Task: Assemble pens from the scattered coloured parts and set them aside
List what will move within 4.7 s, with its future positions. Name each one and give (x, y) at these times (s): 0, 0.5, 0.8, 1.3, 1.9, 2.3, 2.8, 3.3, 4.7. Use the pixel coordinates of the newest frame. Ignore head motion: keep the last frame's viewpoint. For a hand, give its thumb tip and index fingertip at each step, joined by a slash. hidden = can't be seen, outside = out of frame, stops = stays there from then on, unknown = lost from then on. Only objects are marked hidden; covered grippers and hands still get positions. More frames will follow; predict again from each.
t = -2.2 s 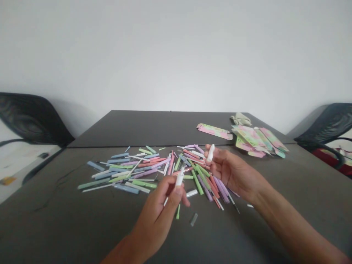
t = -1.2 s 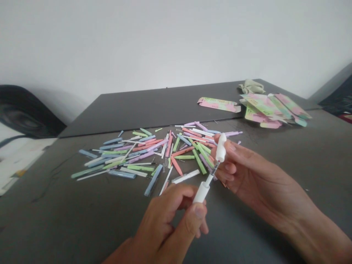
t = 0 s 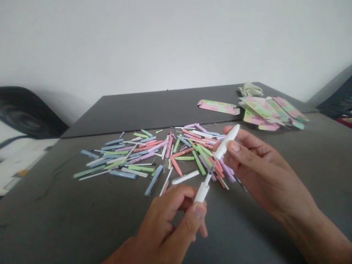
white pen barrel: (202, 194) (201, 194) (201, 192) (200, 190) (203, 195) (203, 194) (205, 198) (206, 199) (207, 201)
white tapered pen tip section: (227, 142) (226, 145) (222, 149) (215, 160) (217, 165) (209, 164) (208, 166) (214, 169) (213, 172)
left hand: (202, 201)/(205, 213) (202, 201)/(205, 213) (203, 202)/(205, 216) (203, 198)/(204, 210) (207, 202)/(210, 212) (207, 201)/(212, 212) (211, 202)/(219, 219) (210, 203)/(220, 222) (212, 206)/(219, 220)
right hand: (228, 142)/(220, 132) (226, 145)/(218, 134) (221, 155)/(214, 139) (212, 169)/(206, 153) (205, 184)/(212, 173) (201, 172)/(198, 175) (202, 172)/(198, 168) (198, 186)/(209, 174) (230, 203)/(198, 159)

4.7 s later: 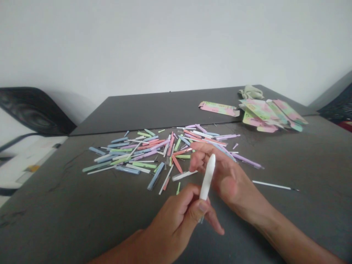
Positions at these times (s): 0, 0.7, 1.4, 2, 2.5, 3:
white tapered pen tip section: (210, 169) (203, 165) stops
left hand: (208, 197)/(214, 211) (203, 194)/(209, 206) (204, 192)/(207, 209) (204, 194)/(207, 207) (205, 194)/(206, 208) (207, 196)/(206, 211)
right hand: (218, 188)/(195, 155) (207, 168)/(186, 165) (202, 168)/(185, 169) (202, 170)/(185, 159) (206, 164)/(191, 162) (205, 167)/(190, 159)

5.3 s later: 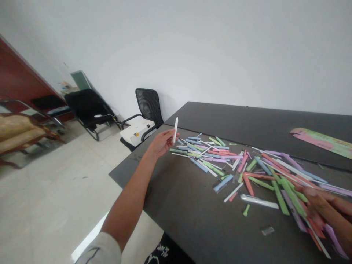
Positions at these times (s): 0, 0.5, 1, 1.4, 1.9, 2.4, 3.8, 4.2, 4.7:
white pen barrel: (174, 136) (171, 137) (164, 138) (165, 138) (166, 139) (162, 143) stops
white tapered pen tip section: (177, 123) (172, 124) (169, 134) (170, 134) (171, 135) hidden (170, 135) stops
left hand: (176, 130)/(177, 130) (173, 132)/(172, 131) (166, 138)/(163, 136) (166, 140)/(164, 137) (167, 139)/(165, 136) (188, 144)/(186, 142) (193, 153)/(194, 148) (194, 152)/(196, 147) (195, 147)/(194, 145)

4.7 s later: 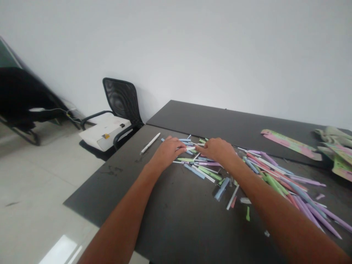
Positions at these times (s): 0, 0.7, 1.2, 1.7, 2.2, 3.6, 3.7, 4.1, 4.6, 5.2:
white ink refill: (196, 156) (202, 159) (223, 155) (325, 181) (327, 197) (287, 192) (286, 193) (275, 193) (262, 194) (239, 198)
short white pen section: (190, 148) (191, 145) (203, 143) (233, 188) (230, 199) hidden hidden hidden hidden (196, 149)
left hand: (186, 150)/(185, 148) (189, 147)/(189, 148) (199, 146)/(200, 145) (227, 190)/(230, 187) (222, 198)/(235, 195) (191, 163)/(192, 163) (192, 166)/(193, 166) (191, 162)/(193, 161) (194, 162)/(193, 160) (232, 195)/(235, 196)
right hand: (203, 153)/(205, 147) (203, 152)/(205, 147) (225, 151)/(223, 155) (328, 178)/(310, 178) (326, 193)/(303, 193) (290, 185)/(291, 212) (287, 184)/(289, 212) (275, 187)/(270, 199) (262, 187)/(260, 199) (247, 201)/(242, 208)

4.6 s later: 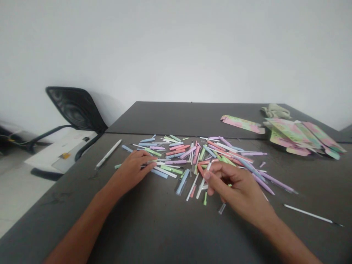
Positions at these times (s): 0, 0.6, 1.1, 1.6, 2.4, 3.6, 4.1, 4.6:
white ink refill: (204, 179) (190, 188) (190, 185) (182, 176) (177, 173) (168, 160) (167, 159) (170, 164)
left hand: (155, 162)/(158, 160) (183, 187)/(188, 187) (188, 191)/(188, 198) (182, 180)/(181, 185) (178, 177)/(177, 179) (172, 164)/(168, 165) (171, 163)/(167, 163) (172, 164)/(171, 169)
right hand: (203, 173)/(205, 184) (191, 190)/(190, 198) (191, 194)/(186, 185) (232, 149)/(231, 146) (238, 150)/(238, 145) (242, 185)/(237, 181) (230, 184)/(225, 183) (216, 189)/(216, 188)

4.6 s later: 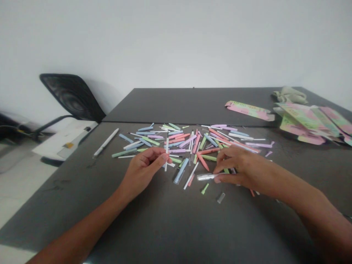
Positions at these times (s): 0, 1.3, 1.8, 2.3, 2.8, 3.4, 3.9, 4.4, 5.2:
white ink refill: (167, 153) (203, 166) (246, 155) (246, 174) (212, 176) (198, 168) (184, 154) (178, 149) (183, 154)
white pen barrel with clear clip: (208, 177) (198, 190) (204, 198) (206, 204) (199, 192) (193, 179) (182, 164) (176, 160) (182, 174)
left hand: (168, 153)/(168, 158) (205, 173)/(200, 183) (202, 198)/(204, 208) (205, 205)/(196, 219) (201, 191)/(191, 210) (195, 178)/(192, 199) (182, 156)/(183, 169) (177, 153)/(176, 163) (182, 154)/(187, 167)
right hand: (215, 179)/(215, 177) (206, 172)/(195, 168) (251, 144)/(239, 155) (240, 168)/(238, 176) (208, 184)/(204, 187) (227, 156)/(217, 141) (203, 185)/(214, 178) (216, 206)/(219, 199) (187, 204)/(199, 193)

